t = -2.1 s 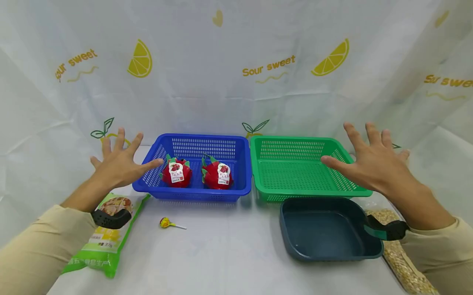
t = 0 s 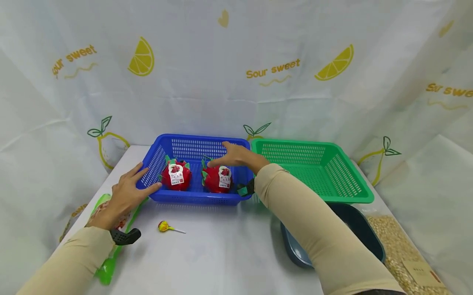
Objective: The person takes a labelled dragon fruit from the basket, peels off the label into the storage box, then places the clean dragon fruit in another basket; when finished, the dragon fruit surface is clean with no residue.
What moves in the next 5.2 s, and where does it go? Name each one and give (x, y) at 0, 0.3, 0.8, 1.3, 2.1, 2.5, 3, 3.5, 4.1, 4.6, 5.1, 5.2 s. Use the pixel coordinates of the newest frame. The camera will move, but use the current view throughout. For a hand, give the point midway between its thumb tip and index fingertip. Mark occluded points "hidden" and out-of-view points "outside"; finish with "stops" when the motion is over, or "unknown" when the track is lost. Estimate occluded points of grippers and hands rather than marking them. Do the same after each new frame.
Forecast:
red dragon fruit: (217, 178) (217, 178) (218, 178) (218, 177) (226, 166) (234, 193) (231, 227) (229, 239) (232, 236) stops
white fruit label sticker: (225, 177) (225, 177) (225, 180) (227, 179) (239, 157) (251, 189) (251, 225) (246, 236) (242, 225) stops
right hand: (221, 155) (220, 159) (218, 174) (220, 171) (232, 158) (243, 186) (242, 223) (238, 237) (243, 229) stops

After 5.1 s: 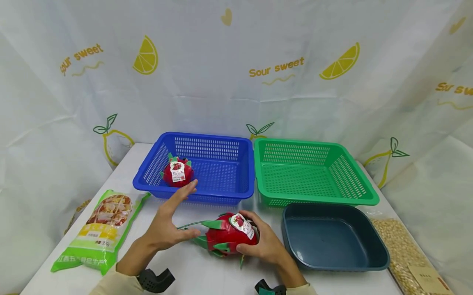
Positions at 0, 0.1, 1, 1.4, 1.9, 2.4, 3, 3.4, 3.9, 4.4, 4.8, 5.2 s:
white fruit label sticker: (242, 225) (242, 225) (242, 228) (242, 228) (242, 228) (242, 231) (257, 212) (306, 231) (302, 238) stops
left hand: (203, 208) (211, 212) (240, 232) stops
right hand: (244, 230) (243, 229) (243, 229) (252, 207) (241, 220) (242, 224) (265, 207) (311, 223) (313, 236) (304, 236) (312, 223) (344, 200)

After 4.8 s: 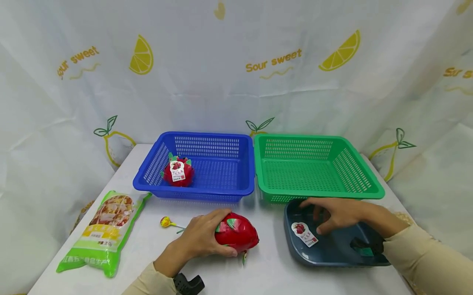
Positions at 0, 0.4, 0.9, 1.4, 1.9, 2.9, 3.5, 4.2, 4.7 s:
red dragon fruit: (234, 234) (234, 233) (235, 232) (239, 227) (279, 182) (338, 176) (337, 179) stops
left hand: (239, 231) (241, 229) (241, 230) (245, 224) (284, 177) (341, 173) (342, 176) (326, 156) (285, 143)
right hand: (315, 219) (346, 194) (374, 183) (377, 192) (379, 191) (375, 190) stops

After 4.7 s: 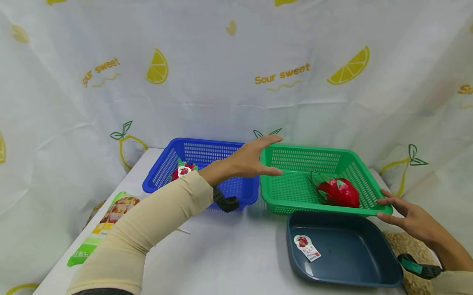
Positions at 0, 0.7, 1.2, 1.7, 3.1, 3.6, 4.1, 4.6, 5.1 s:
left hand: (289, 155) (211, 149) (174, 162) (163, 174) (165, 180) stops

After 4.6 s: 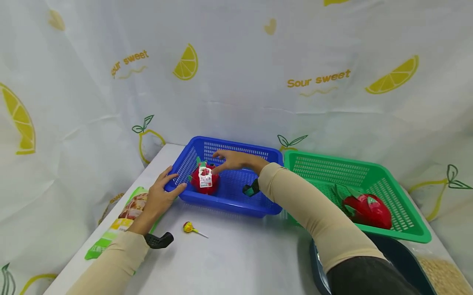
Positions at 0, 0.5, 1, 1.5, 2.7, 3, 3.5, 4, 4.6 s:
red dragon fruit: (205, 179) (205, 180) (206, 180) (219, 178) (239, 167) (256, 190) (257, 243) (258, 254) (259, 257)
white fruit label sticker: (205, 177) (205, 177) (209, 180) (226, 170) (252, 159) (270, 184) (274, 240) (272, 249) (270, 250)
right hand: (216, 166) (208, 171) (207, 174) (228, 173) (246, 166) (262, 189) (263, 243) (265, 253) (266, 255)

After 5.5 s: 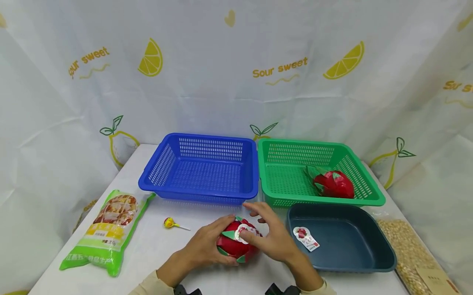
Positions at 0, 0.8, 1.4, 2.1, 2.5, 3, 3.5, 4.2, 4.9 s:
white fruit label sticker: (247, 233) (247, 236) (251, 237) (305, 223) (329, 237) stops
right hand: (246, 218) (243, 231) (250, 232) (308, 215) (337, 232) (332, 237) (325, 233) (365, 197) (380, 193)

